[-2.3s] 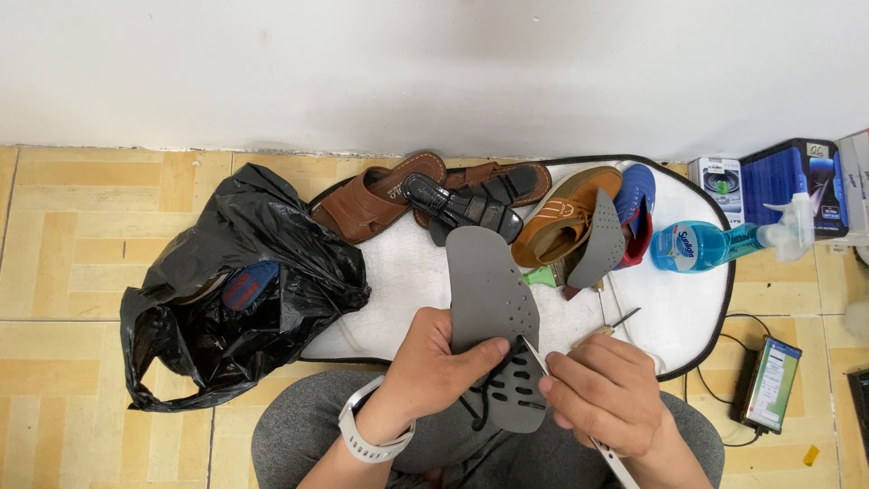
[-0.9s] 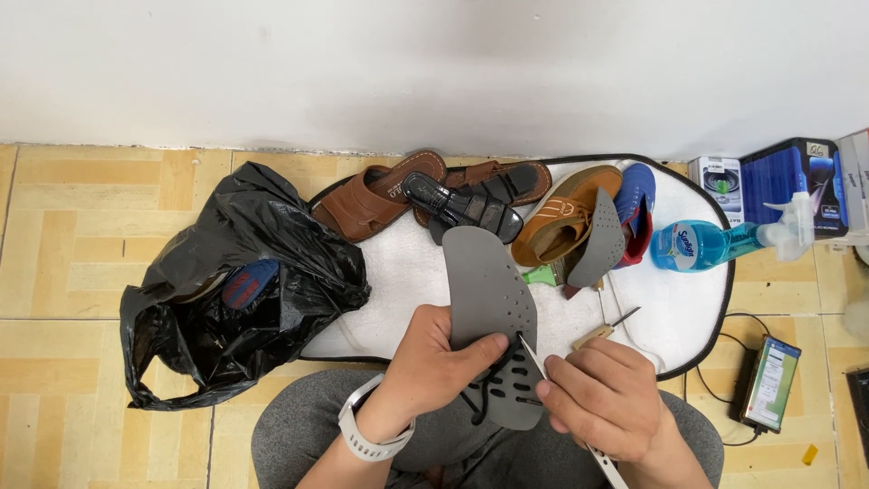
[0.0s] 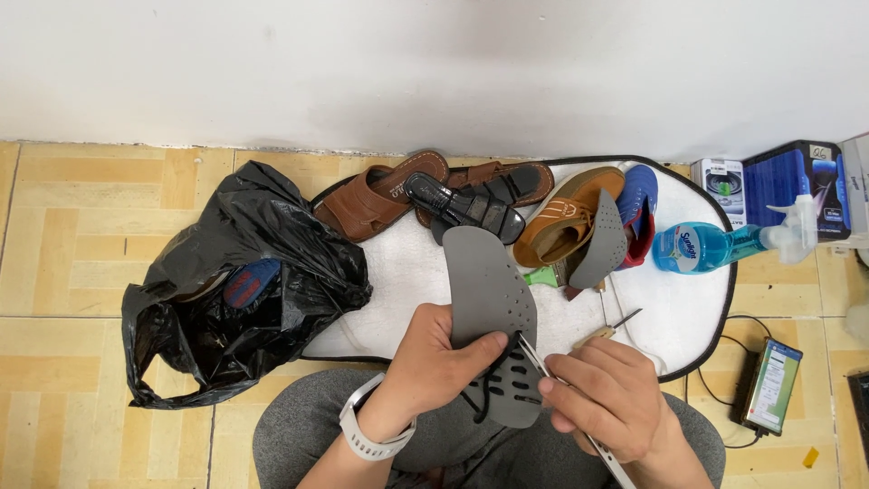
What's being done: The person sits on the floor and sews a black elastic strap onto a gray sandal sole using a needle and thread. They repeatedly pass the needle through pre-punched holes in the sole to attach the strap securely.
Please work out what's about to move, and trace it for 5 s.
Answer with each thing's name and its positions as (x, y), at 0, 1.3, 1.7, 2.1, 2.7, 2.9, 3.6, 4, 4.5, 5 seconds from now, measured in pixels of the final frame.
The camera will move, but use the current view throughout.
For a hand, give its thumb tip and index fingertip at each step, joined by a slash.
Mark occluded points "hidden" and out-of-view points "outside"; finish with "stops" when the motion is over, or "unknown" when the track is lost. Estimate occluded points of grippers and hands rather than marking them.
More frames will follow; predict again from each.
black elastic lace: (486, 383) (490, 388) (497, 389) (498, 387) (503, 387) stops
right hand: (547, 410)/(543, 382) (548, 410)/(544, 389) (558, 405)/(547, 386) (567, 409)/(552, 383) (555, 403)/(545, 384) (557, 402)/(547, 380) (547, 409)/(541, 382) (559, 402)/(547, 382) (561, 408)/(548, 382) (548, 404)/(542, 385)

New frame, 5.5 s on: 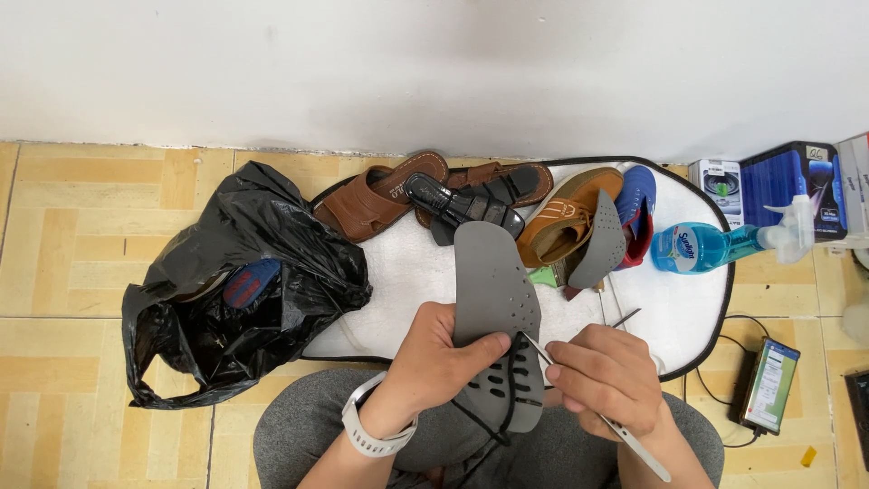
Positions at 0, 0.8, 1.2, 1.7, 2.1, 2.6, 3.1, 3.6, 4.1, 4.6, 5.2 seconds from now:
metal tweezers: (596, 406) (585, 412) (593, 412) (587, 413) stops
right hand: (562, 393)/(550, 374) (557, 407)/(547, 384) (554, 394)/(547, 376) (555, 407)/(547, 382) (547, 402)/(546, 389) (555, 406)/(548, 381) (546, 405)/(542, 385) (549, 395)/(545, 378) (547, 403)/(544, 384) stops

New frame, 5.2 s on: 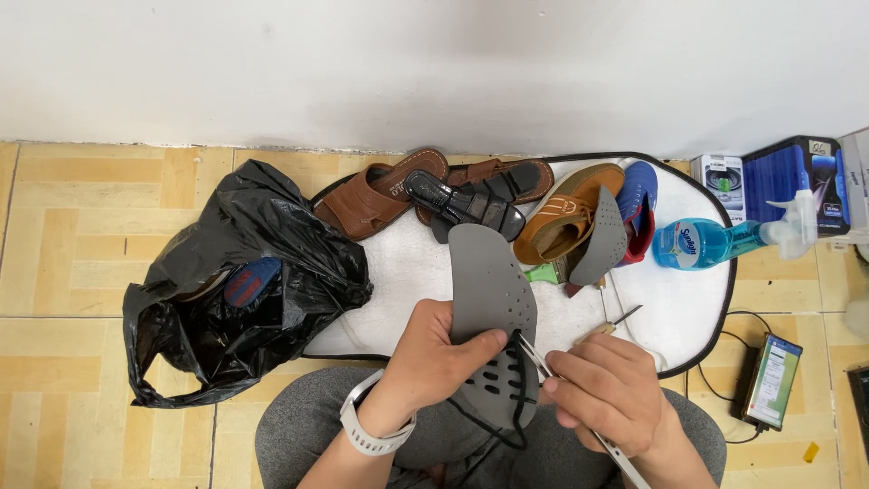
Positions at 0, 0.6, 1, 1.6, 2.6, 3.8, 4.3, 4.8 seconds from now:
gray perforated sole: (494, 322) (498, 325) (498, 326) (497, 325) (497, 325) (496, 325) (497, 328) (497, 340)
left hand: (496, 341)/(483, 358) (499, 346)/(490, 359) (499, 346)/(488, 360) (499, 344)/(487, 358) (498, 344)/(489, 357) (496, 344)/(486, 358) (498, 345)/(492, 358) (501, 352)/(501, 352)

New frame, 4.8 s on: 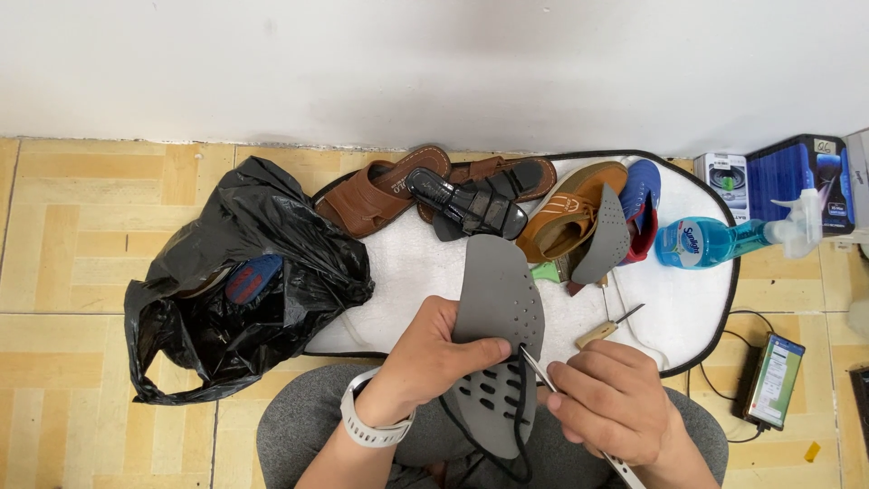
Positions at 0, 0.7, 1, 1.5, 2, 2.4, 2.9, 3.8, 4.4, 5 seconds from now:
gray perforated sole: (498, 340) (502, 338) (496, 331) (499, 334) (499, 331) (502, 331) (485, 293) (488, 297) (487, 296) (491, 303)
metal tweezers: (587, 422) (590, 421) (590, 417) (591, 421) (595, 422) (606, 424) (633, 321) (621, 317) (623, 333) (624, 329)
black elastic lace: (521, 402) (529, 401) (524, 394) (518, 398) (532, 396) (532, 397) (535, 357) (544, 359) (547, 358) (552, 359)
left hand: (502, 352)/(501, 351) (503, 353)/(495, 360) (496, 346)/(494, 354) (499, 348)/(495, 358) (501, 347)/(494, 357) (503, 349)/(496, 358) (497, 329)/(494, 345) (503, 335)/(497, 351) (500, 330)/(493, 354) (501, 338)/(491, 359)
right hand: (552, 421)/(550, 398) (555, 412)/(552, 395) (563, 417)/(558, 393) (558, 421)/(551, 395) (560, 408)/(557, 394) (566, 406)/(558, 385) (637, 320)/(603, 312) (611, 314)/(582, 310) (610, 332)/(582, 317) (608, 327)/(582, 315)

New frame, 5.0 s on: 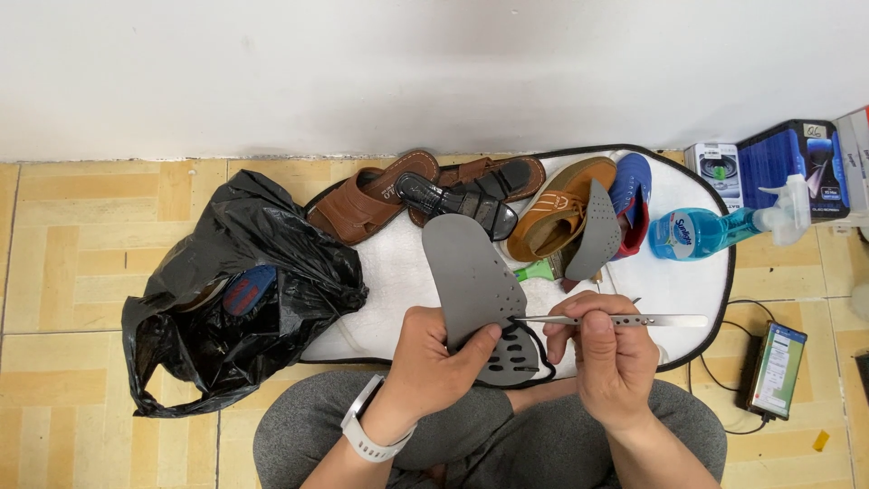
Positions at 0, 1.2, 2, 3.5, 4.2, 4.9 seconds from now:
gray perforated sole: (479, 299) (487, 353) (492, 344) stops
metal tweezers: (611, 319) (614, 407) (618, 403) (621, 407) (637, 413) (621, 412)
black elastic lace: (540, 352) (519, 404) (535, 401) stops
left hand: (491, 333)/(481, 354) (487, 355)/(497, 349) (493, 359)/(486, 364) (495, 364)/(480, 374) (497, 359)/(492, 363) (496, 361)/(496, 363)
right hand: (595, 318)/(570, 308) (581, 416)/(559, 400) (579, 406)/(561, 393) (583, 405)/(565, 395) (601, 416)/(577, 397) (581, 412)/(563, 397)

